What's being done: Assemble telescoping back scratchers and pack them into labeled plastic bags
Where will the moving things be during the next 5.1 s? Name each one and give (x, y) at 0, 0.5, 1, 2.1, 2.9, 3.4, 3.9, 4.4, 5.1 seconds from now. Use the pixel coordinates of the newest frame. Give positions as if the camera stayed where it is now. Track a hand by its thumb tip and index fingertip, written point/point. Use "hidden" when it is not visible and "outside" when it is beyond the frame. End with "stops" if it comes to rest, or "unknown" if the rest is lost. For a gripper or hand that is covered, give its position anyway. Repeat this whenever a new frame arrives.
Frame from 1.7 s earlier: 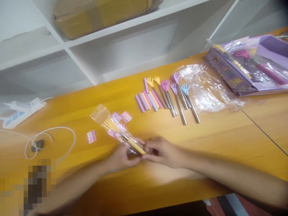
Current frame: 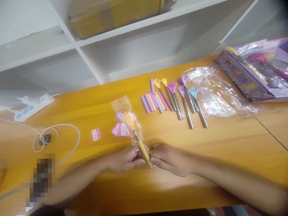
yellow back scratcher in clear plastic bag: (138, 139) (141, 151) (141, 157) (142, 165) (141, 169) (143, 169) (145, 171) stops
pink label card: (132, 116) (132, 116) (132, 116) (134, 120) (139, 124) (140, 125) (145, 124) (152, 126) (153, 127)
left hand: (145, 162)/(149, 159) (134, 139)/(135, 135) (127, 131)/(127, 128) (127, 130)/(126, 133) (120, 128)/(123, 128) (123, 128)/(127, 133) (126, 131)/(131, 136) (133, 137)/(132, 135) (129, 133)/(134, 133)
right hand: (151, 161)/(157, 168) (152, 175)/(157, 175) (157, 184)/(163, 181) (136, 124)/(130, 114) (140, 129)/(137, 120) (142, 131)/(141, 121) (144, 129)/(146, 122) (149, 120)/(145, 120) (151, 123)/(146, 123)

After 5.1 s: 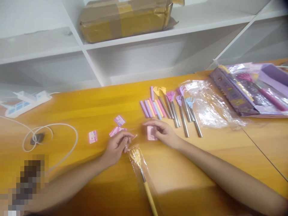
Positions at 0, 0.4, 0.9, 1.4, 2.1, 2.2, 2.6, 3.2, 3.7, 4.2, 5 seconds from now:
yellow back scratcher in clear plastic bag: (143, 176) (144, 176) (147, 170) (149, 176) (151, 177) (151, 178) (151, 179) (150, 178) (151, 178) (152, 179) (149, 177)
pink label card: (152, 133) (147, 128) (145, 131) (142, 131) (138, 136) (138, 136) (138, 140) (138, 142) (139, 142) (141, 143) (140, 140)
left hand: (127, 137)/(132, 138) (128, 138)/(134, 135) (129, 144)/(138, 131) (127, 138)/(139, 133) (122, 132)/(142, 135) (123, 132)/(142, 135) (122, 133)/(141, 133) (122, 133)/(141, 131) (127, 140)/(142, 132) (139, 152)/(138, 128) (141, 148)/(144, 145)
right hand: (151, 129)/(145, 128) (150, 128)/(147, 125) (147, 133)/(148, 128) (145, 134)/(143, 128) (145, 135)/(139, 133) (145, 135)/(139, 133) (145, 137)/(138, 136) (148, 138)/(140, 138) (141, 142)/(138, 128) (145, 135)/(140, 131) (146, 135)/(146, 134)

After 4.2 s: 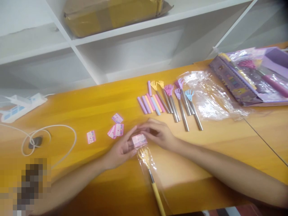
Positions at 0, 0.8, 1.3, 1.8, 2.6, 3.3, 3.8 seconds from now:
yellow back scratcher in clear plastic bag: (152, 176) (148, 174) (146, 173) (143, 174) (143, 177) (143, 179) (141, 176)
left hand: (137, 150)/(135, 125) (140, 146)/(144, 142) (137, 143)/(142, 139) (135, 143)/(138, 143) (136, 142)/(134, 146) (136, 144)/(129, 148) (131, 142)/(128, 146)
right hand: (143, 132)/(138, 128) (144, 132)/(144, 131) (145, 138)/(141, 137) (145, 140)/(141, 138) (137, 143)/(140, 136) (138, 146)/(137, 139) (140, 141)/(137, 136)

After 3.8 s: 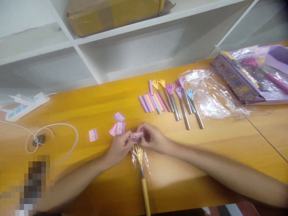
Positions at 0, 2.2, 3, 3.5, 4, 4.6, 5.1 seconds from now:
yellow back scratcher in clear plastic bag: (142, 173) (263, 63) (250, 69) stops
pink label card: (136, 136) (265, 46) (239, 44) stops
blue-claw telescoping metal back scratcher: (195, 108) (195, 108) (196, 108) (198, 101) (154, 106) (153, 116) (142, 150)
light blue handle sleeve: (157, 104) (157, 104) (157, 104) (157, 104) (157, 104) (154, 110) (133, 147)
left hand: (132, 141)/(129, 144) (138, 151)/(142, 157) (136, 158)/(141, 164) (138, 158)/(143, 162) (139, 160)/(145, 162) (139, 159)/(144, 162) (140, 158)/(147, 151)
right hand: (141, 140)/(138, 134) (250, 64)/(250, 64) (197, 111)/(203, 115) (197, 110)/(203, 114) (158, 110)/(165, 112) (164, 120)/(168, 123) (150, 152)/(154, 156)

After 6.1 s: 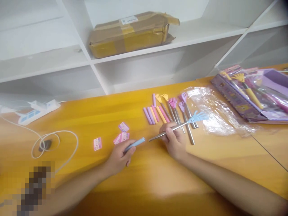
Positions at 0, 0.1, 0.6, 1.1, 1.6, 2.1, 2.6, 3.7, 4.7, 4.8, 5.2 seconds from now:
blue-claw telescoping metal back scratcher: (176, 127) (172, 129) (169, 131) (169, 133) (164, 134) (159, 133) (155, 138) (154, 148) (154, 149) (153, 149) (152, 145)
light blue handle sleeve: (135, 144) (134, 143) (130, 143) (132, 144) (132, 145) (130, 144) (130, 145) (133, 150) (134, 151) (132, 150) (132, 147)
left hand: (134, 147)/(138, 145) (132, 146)/(136, 142) (130, 144)/(134, 143) (131, 145)/(135, 144) (131, 145)/(135, 143) (130, 144)/(134, 143) (131, 145)/(134, 145) (134, 152)/(137, 150) (136, 153)/(138, 152) (136, 151)/(138, 150) (136, 148)/(139, 146)
right hand: (166, 128)/(165, 134) (165, 128)/(163, 133) (160, 132)/(154, 135) (157, 135)/(150, 140) (205, 113)/(187, 117) (185, 116)/(173, 124) (170, 128)/(166, 135) (161, 140)/(163, 148) (159, 142)/(160, 150) (159, 143)/(160, 150) (157, 138)/(159, 145)

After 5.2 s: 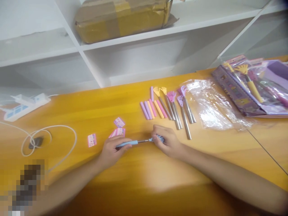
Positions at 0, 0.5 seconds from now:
right hand: (153, 134)/(155, 142) (155, 134)/(153, 133)

